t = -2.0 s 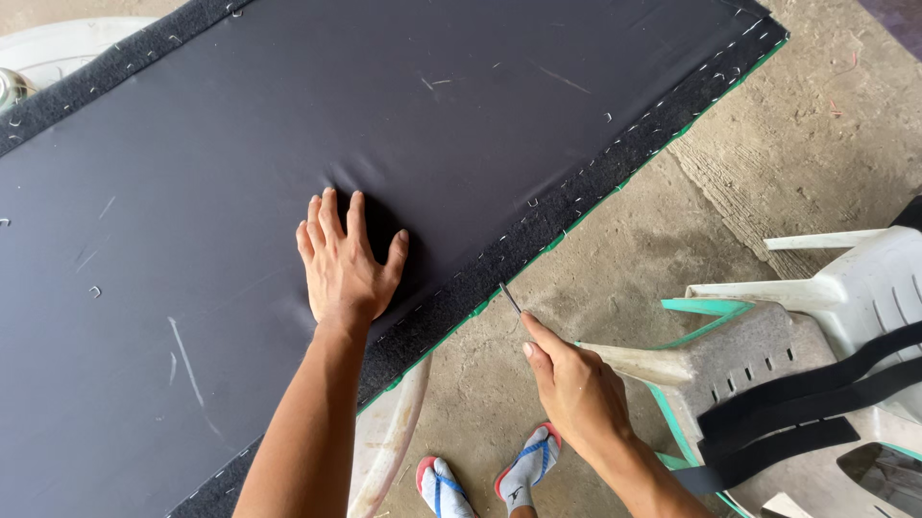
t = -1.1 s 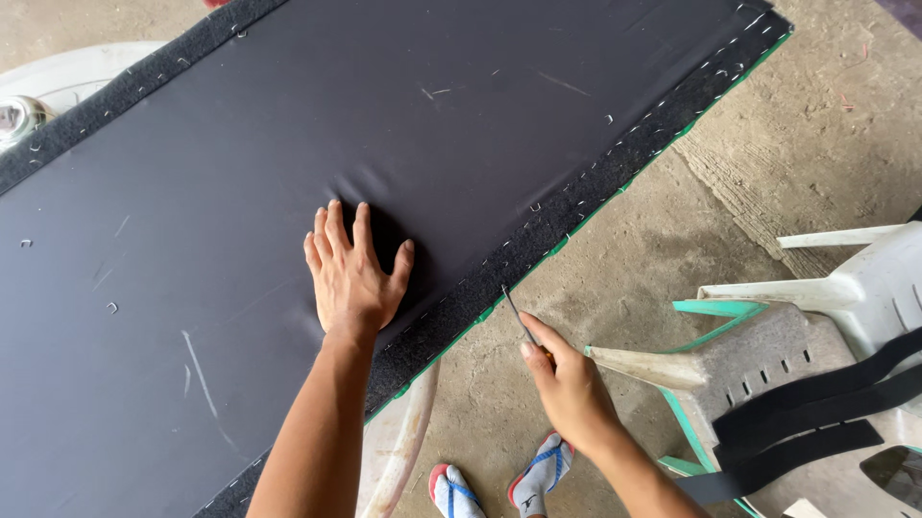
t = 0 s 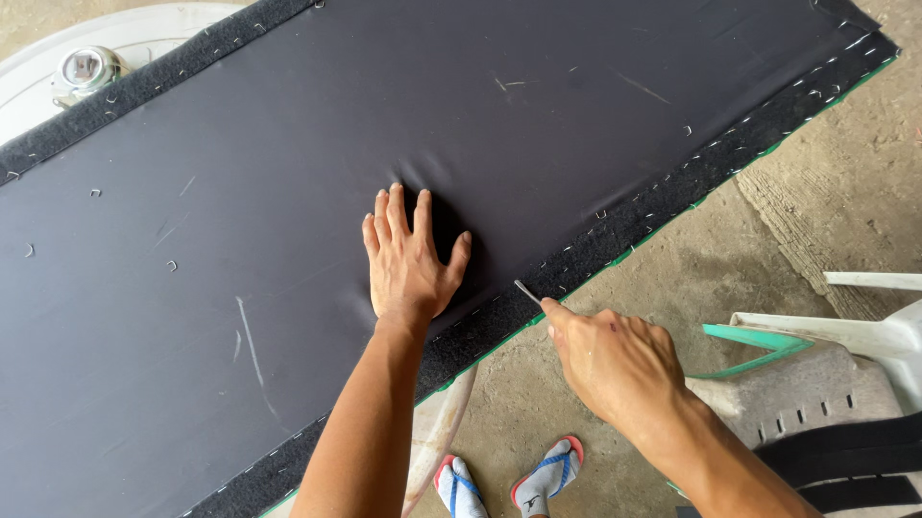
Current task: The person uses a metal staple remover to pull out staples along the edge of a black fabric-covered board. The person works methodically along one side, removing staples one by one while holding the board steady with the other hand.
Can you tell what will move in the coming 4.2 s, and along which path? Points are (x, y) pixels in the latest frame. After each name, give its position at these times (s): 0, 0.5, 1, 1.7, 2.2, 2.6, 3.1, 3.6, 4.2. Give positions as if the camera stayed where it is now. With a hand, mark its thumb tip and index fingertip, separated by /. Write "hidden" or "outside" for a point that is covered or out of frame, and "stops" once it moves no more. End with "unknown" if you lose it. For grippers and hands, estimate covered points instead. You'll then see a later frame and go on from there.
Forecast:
metal staple remover with dark handle: (543, 305) (538, 306) (532, 312) (532, 301) (542, 311) (532, 324) (518, 321) (518, 323) (512, 319)
right hand: (555, 329)/(547, 299) (567, 328)/(551, 297) (540, 355)/(538, 309) (534, 348)/(538, 303) (554, 324)/(542, 300) (548, 365)/(542, 320) (522, 366)/(528, 320) (529, 359)/(531, 319) (513, 364)/(521, 313)

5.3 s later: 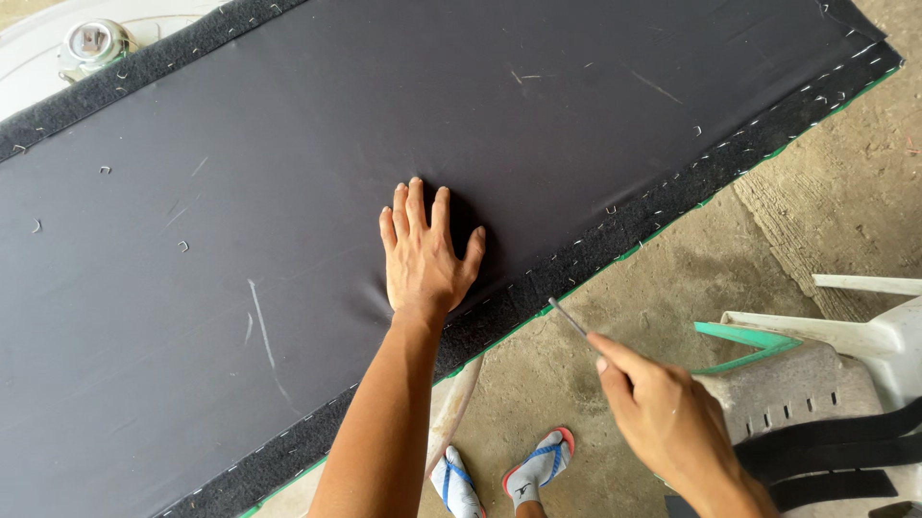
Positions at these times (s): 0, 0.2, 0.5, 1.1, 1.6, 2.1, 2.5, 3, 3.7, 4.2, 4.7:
metal staple remover with dark handle: (585, 334) (579, 343) (579, 342) (558, 345) (571, 346) (563, 298) (546, 339) (546, 350) (537, 346) (533, 354) (552, 336)
right hand: (609, 374)/(604, 352) (588, 372)/(587, 342) (592, 373)/(587, 340) (559, 368)/(557, 334) (584, 361)/(560, 342) (568, 302)/(578, 312) (563, 372)/(555, 337) (557, 384)/(552, 348) (553, 385)/(548, 352) (536, 369)/(531, 339) (554, 346)/(573, 355)

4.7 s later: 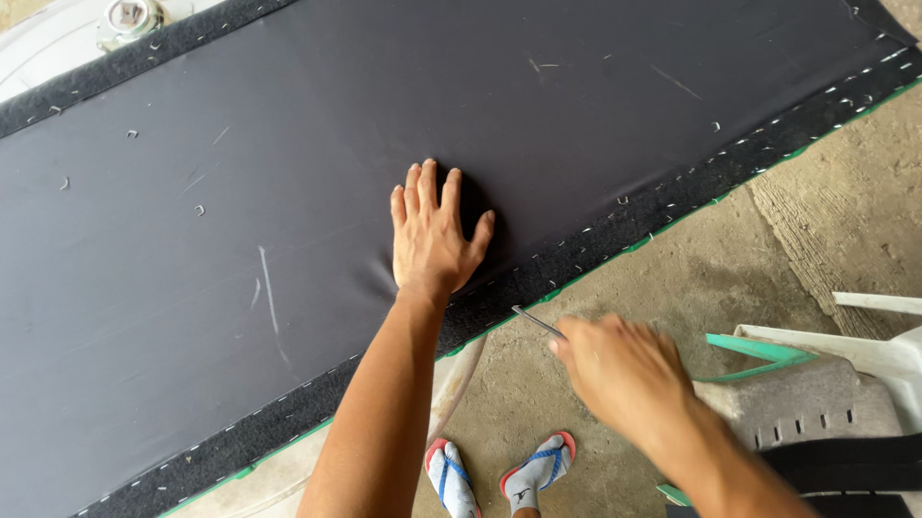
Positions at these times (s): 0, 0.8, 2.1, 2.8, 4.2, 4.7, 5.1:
metal staple remover with dark handle: (556, 334) (508, 333) (511, 333) (496, 349) (526, 316) stops
right hand: (557, 344)/(575, 355) (529, 368)/(517, 323) (520, 376)/(522, 338) (501, 366)/(489, 370) (538, 348)/(536, 313) (522, 358)/(525, 317) (527, 359)/(529, 317)

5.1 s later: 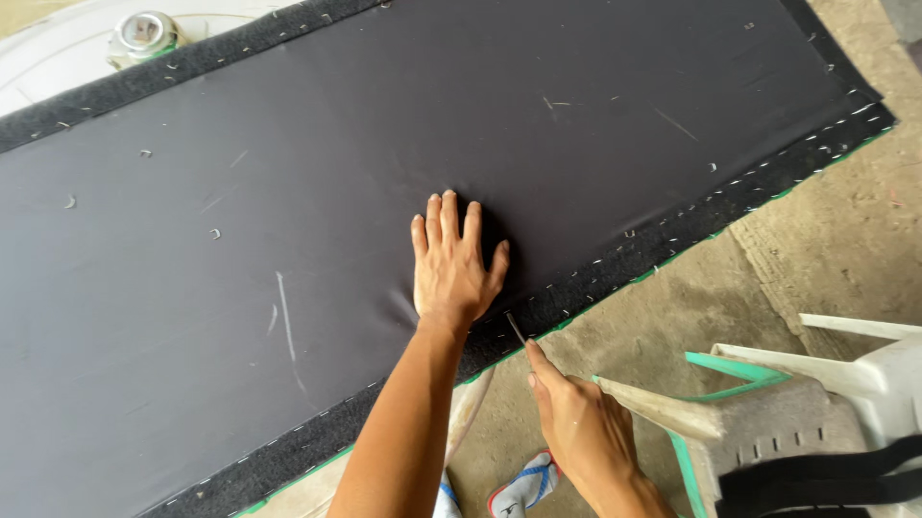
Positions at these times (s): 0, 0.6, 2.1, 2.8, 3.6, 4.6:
metal staple remover with dark handle: (524, 344) (515, 342) (509, 349) (502, 352) (500, 346) (499, 340)
left hand: (503, 243)/(470, 200) (500, 241)/(471, 202) (502, 233)/(472, 199) (497, 232)/(468, 200) (476, 220)/(464, 188) (459, 213)/(449, 181)
right hand: (533, 384)/(532, 342) (516, 377)/(524, 331) (535, 392)/(521, 338) (516, 408)/(520, 348) (502, 392)/(508, 340) (498, 376)/(509, 327)

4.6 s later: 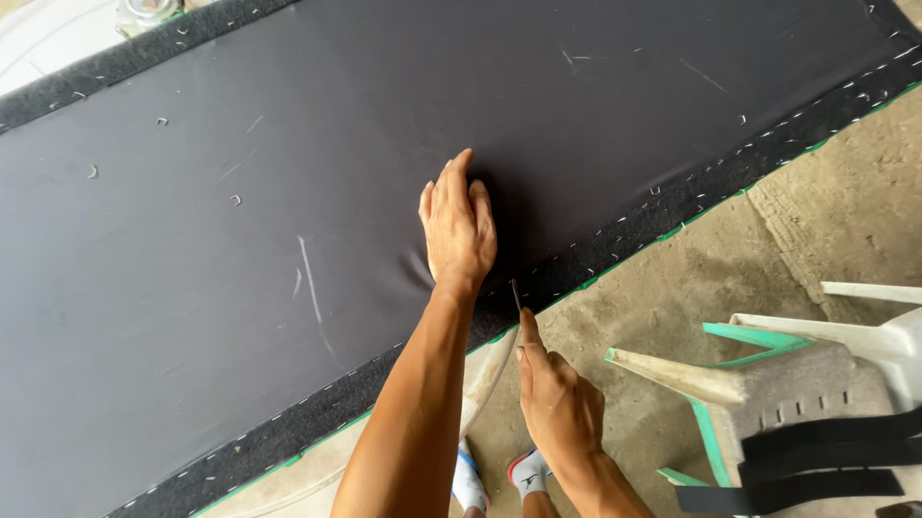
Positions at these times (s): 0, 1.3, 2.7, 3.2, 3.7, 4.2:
metal staple remover with dark handle: (520, 311) (505, 306) hidden hidden hidden (596, 355)
left hand: (476, 183)/(465, 151) (389, 269)/(355, 231) (332, 290)/(292, 252) (415, 252)/(377, 214) (375, 293)/(334, 253) (383, 267)/(347, 227)
right hand: (520, 347)/(530, 298) (506, 351)/(525, 298) (525, 395)/(533, 376) unknown

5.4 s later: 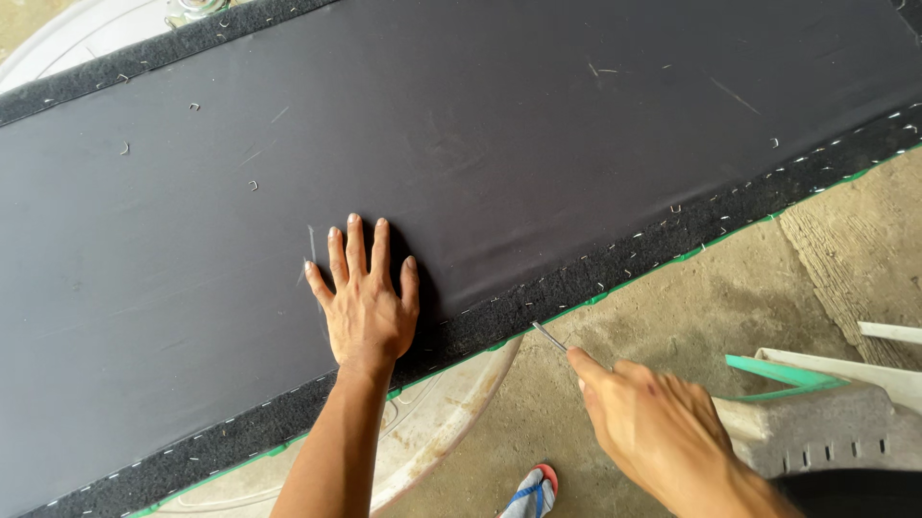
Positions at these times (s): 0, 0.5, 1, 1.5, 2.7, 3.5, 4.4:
metal staple remover with dark handle: (566, 351) (550, 343) (571, 343) (526, 313) (519, 315) (538, 360) (531, 360)
right hand: (590, 384)/(581, 348) (560, 380)/(561, 344) (581, 340)/(571, 314) (544, 348)/(533, 305) (529, 349)/(529, 314) (548, 399)/(547, 359) (543, 413)/(543, 360)

